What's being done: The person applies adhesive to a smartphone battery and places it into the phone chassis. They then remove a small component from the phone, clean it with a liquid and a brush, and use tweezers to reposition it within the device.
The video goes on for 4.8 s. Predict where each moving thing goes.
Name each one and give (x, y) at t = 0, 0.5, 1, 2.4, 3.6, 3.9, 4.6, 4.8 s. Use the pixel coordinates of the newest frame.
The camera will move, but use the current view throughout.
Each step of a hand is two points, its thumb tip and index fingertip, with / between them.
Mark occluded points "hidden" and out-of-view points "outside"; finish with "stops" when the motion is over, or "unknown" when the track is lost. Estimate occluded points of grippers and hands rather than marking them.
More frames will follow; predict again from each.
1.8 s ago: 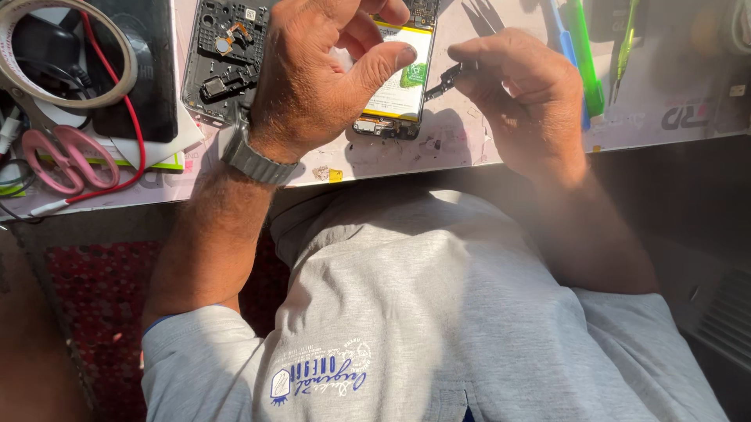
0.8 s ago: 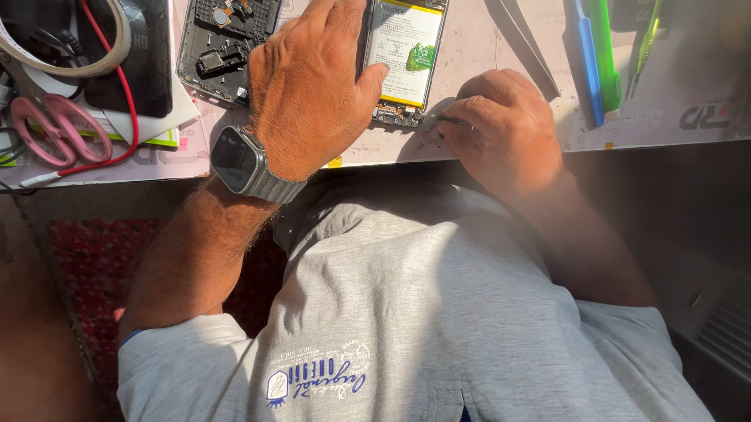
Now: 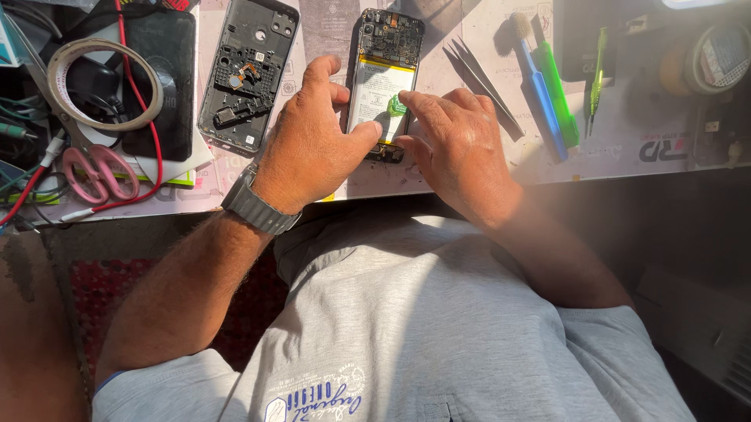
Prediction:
opened smartphone with exposed battery: (383, 87) (375, 82) (394, 93) (400, 100) stops
small black circuit board: (438, 145) (452, 135) stops
metal tweezers: (486, 86) (486, 86) (486, 86) (475, 193) (446, 182) stops
left hand: (374, 129)/(333, 58) (369, 135)/(351, 77) (392, 116)/(399, 94) (387, 117)/(389, 106) (386, 115)/(383, 106) (387, 116)/(386, 106) (386, 116)/(385, 105) (393, 120)/(385, 108)
right hand: (399, 141)/(402, 93) (447, 136)/(446, 108) (465, 145)/(459, 123) (459, 203)/(465, 182) (441, 193)/(435, 177) (441, 191)/(438, 176) (446, 189)/(444, 176) (443, 187)/(443, 172)

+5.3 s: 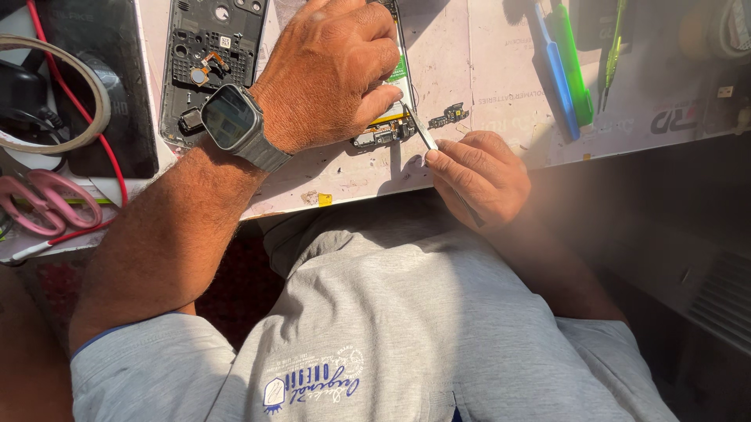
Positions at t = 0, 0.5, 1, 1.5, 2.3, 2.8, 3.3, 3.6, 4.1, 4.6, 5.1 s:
opened smartphone with exposed battery: (385, 68) (391, 68) (395, 68) (387, 73) (402, 225) (367, 79) (367, 68) stops
small black circuit board: (448, 116) (448, 116) (448, 116) (449, 128) (425, 269) (389, 140) (386, 132) stops
metal tweezers: (440, 159) (525, 139) (467, 72) stops
left hand: (392, 94)/(378, 73) (394, 87)/(381, 69) (396, 80)/(377, 72) (387, 82)/(367, 76) (415, 236)/(403, 231) (373, 97)/(364, 83) (374, 76)/(360, 64) (381, 74)/(365, 62) (376, 80)/(362, 69) stops
right hand: (431, 166)/(430, 153) (501, 144)/(515, 127) (514, 105)/(509, 92) (458, 135)/(462, 122) (433, 283)/(429, 265) (406, 158)/(402, 146) (400, 149)/(395, 137) (404, 144)/(398, 131) (401, 140)/(399, 128) (405, 137)/(401, 128) (408, 141)/(408, 127)

